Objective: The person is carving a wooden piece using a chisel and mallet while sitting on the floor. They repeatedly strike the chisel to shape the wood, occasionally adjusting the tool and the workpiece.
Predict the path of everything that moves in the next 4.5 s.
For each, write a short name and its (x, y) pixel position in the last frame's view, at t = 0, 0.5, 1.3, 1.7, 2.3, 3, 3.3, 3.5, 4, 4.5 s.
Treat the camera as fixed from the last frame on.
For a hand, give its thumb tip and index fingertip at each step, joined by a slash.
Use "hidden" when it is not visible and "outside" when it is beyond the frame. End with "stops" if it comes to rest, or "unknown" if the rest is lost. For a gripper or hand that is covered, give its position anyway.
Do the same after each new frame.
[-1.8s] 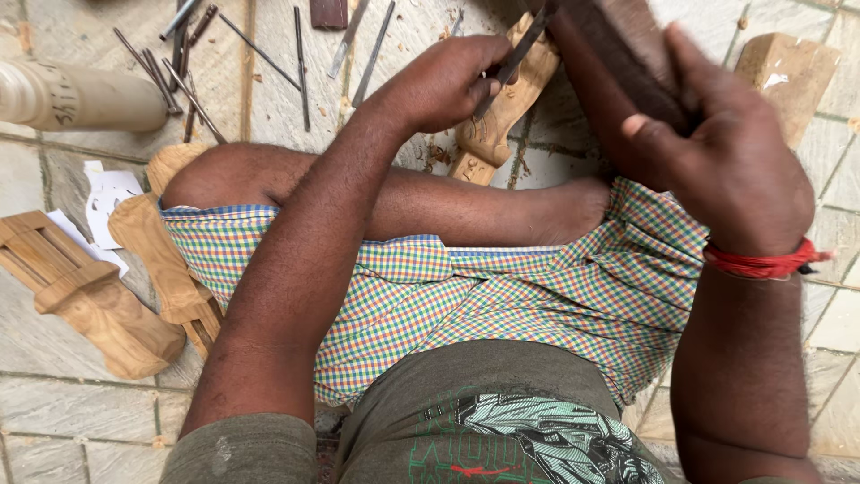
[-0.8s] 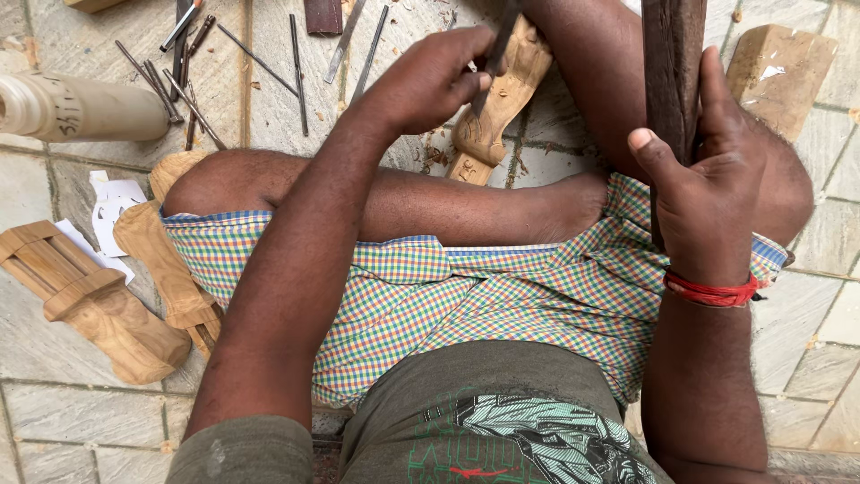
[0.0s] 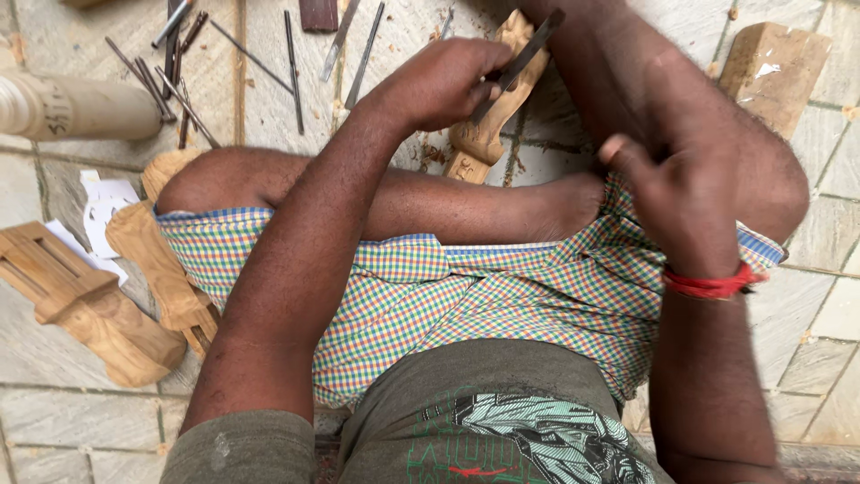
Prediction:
dark wooden mallet: (652, 94) (664, 87) (667, 104) (618, 103) (678, 155) (728, 319) (710, 327) (688, 323) (692, 342) (688, 331)
curved carved wooden leg: (494, 105) (494, 105) (494, 105) (494, 105) (494, 105) (494, 105) (494, 105) (488, 110) (448, 102) (479, 114)
wide flat steel chisel: (517, 65) (517, 69) (504, 61) (511, 82) (493, 117) (395, 76) (373, 78) (353, 79) stops
left hand: (501, 93)/(501, 86) (499, 95)/(506, 88) (494, 90)/(497, 77) (498, 100)/(507, 89) (480, 133)/(487, 130) (396, 109)/(385, 92) (424, 93)/(469, 72) (463, 141)/(499, 133) (446, 143)/(399, 120) (486, 176)/(424, 134)
right hand: (603, 142)/(658, 60) (621, 140)/(704, 59) (631, 176)/(705, 98) (600, 185)/(661, 100) (643, 222)/(700, 156) (696, 325)/(723, 309) (689, 325)/(714, 330) (661, 323)/(709, 332) (665, 342)/(715, 355) (660, 334)/(714, 350)

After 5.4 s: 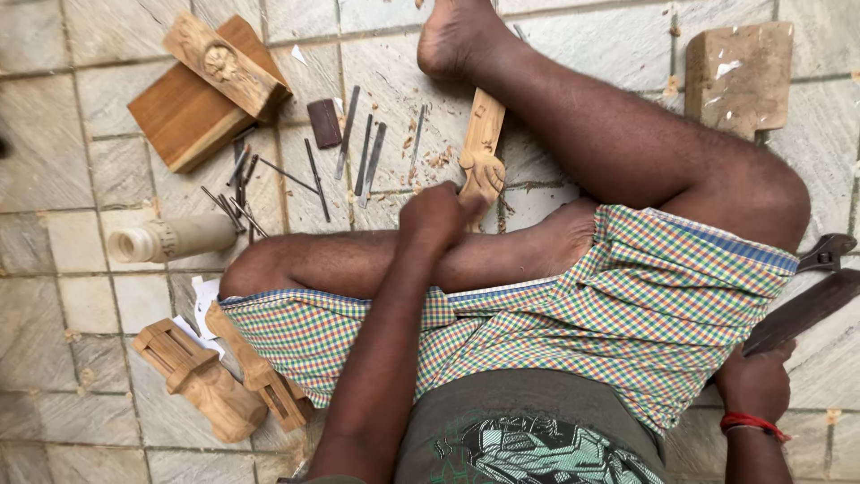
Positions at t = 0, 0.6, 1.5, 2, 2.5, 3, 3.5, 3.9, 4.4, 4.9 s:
dark wooden mallet: (795, 319) hidden hidden (812, 317) (809, 355) (734, 205) (667, 162) (603, 127) (604, 137) (575, 140)
narrow dark steel chisel: (317, 179) (317, 179) (325, 158) (439, 110) (464, 116) (466, 121) (474, 127) (481, 121) (409, 129) (415, 134)
left hand: (484, 202)/(460, 203) (313, 164)/(309, 160) (338, 165)/(335, 177) (447, 132)/(447, 103) (473, 126)/(478, 110) (474, 128)/(479, 121) (482, 128)/(488, 122) (489, 130)/(494, 129) (436, 134)/(426, 126) (438, 140)/(425, 129)
right hand: (726, 344)/(800, 352) (522, 124)/(579, 74) (595, 183)/(647, 151) (753, 345)/(762, 344) (819, 317)/(812, 315) (695, 270)/(739, 242) (642, 205)/(672, 144) (586, 161)/(615, 81) (578, 162)/(619, 82) (543, 175)/(577, 80)

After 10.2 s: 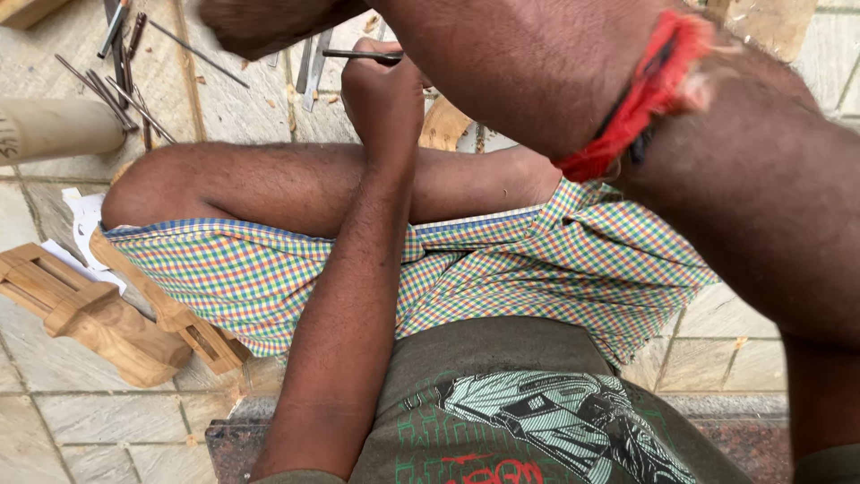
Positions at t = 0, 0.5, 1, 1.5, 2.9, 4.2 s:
dark wooden mallet: (275, 19) (333, 52) (303, 67) (345, 86) hidden (828, 139)
narrow dark steel chisel: (370, 55) (388, 68) (375, 73) (392, 79) hidden (452, 13)
left hand: (423, 47)/(409, 61) (425, 44)/(411, 59) (418, 57)/(420, 69) (420, 58)/(420, 69) (368, 30)/(368, 31) (460, 18)/outside
right hand: (401, 65)/(354, 36) (359, 93)/(291, 50) (340, 69)/(274, 42) (402, 78)/(315, 78) unknown

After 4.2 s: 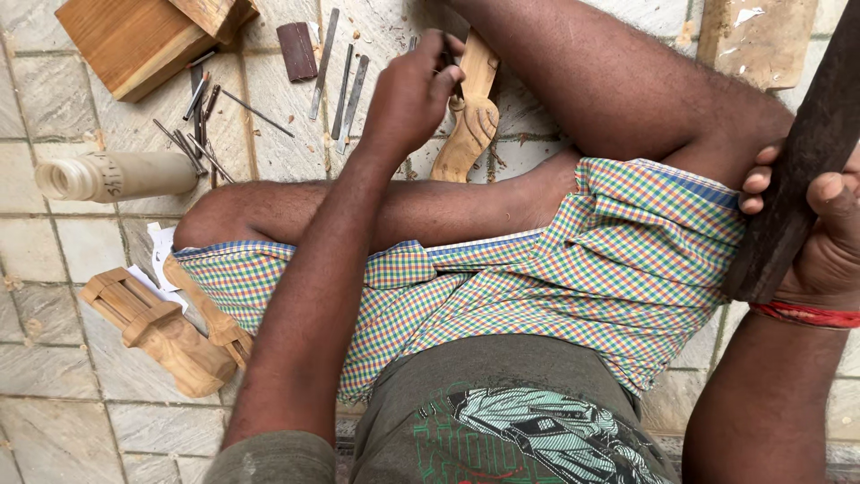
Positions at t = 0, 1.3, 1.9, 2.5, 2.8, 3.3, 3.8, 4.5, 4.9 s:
dark wooden mallet: (804, 155) (796, 192) (638, 80) (620, 36) (649, 39) (644, 80) (675, 94) (647, 44) (620, 44)
narrow dark steel chisel: (450, 65) (462, 54) (468, 61) (467, 68) (468, 69) (467, 66) (474, 71) (482, 72) (483, 73)
left hand: (457, 68)/(456, 48) (465, 69)/(466, 60) (471, 65)/(474, 55) (473, 67)/(476, 58) (469, 67)/(476, 57) (465, 63)/(467, 57) (476, 65)/(480, 59) (486, 71)/(487, 63) (484, 73)/(488, 59)
right hand: (825, 188)/(791, 175) (772, 210)/(776, 177) (606, 85)/(632, 32) (583, 62)/(601, 35) (607, 55)/(617, 33) (609, 58)/(621, 29) (669, 40)/(670, 50) (607, 59)/(623, 39) (585, 56)/(614, 61)

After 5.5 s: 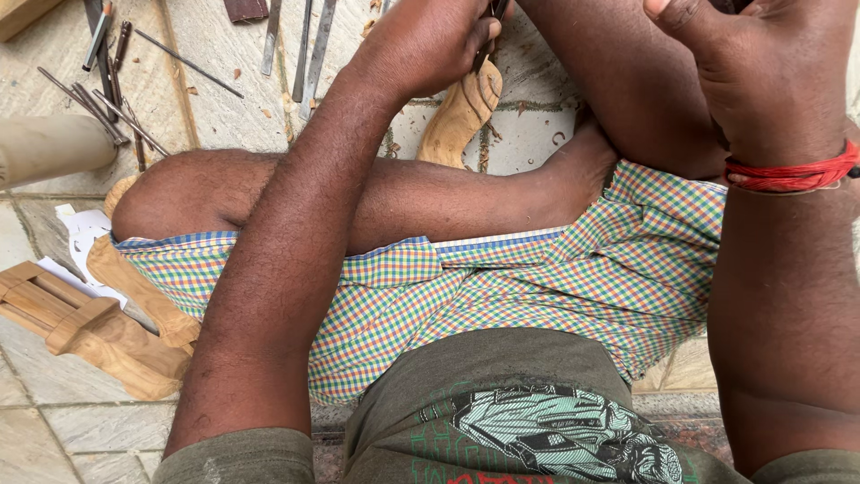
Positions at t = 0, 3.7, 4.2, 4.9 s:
dark wooden mallet: (726, 13) hidden hidden outside
narrow dark steel chisel: (489, 30) (475, 30) (470, 27) (412, 13)
left hand: (492, 25)/(496, 14) (473, 32)/(464, 8) (468, 34)/(459, 10) (421, 25)/(436, 18)

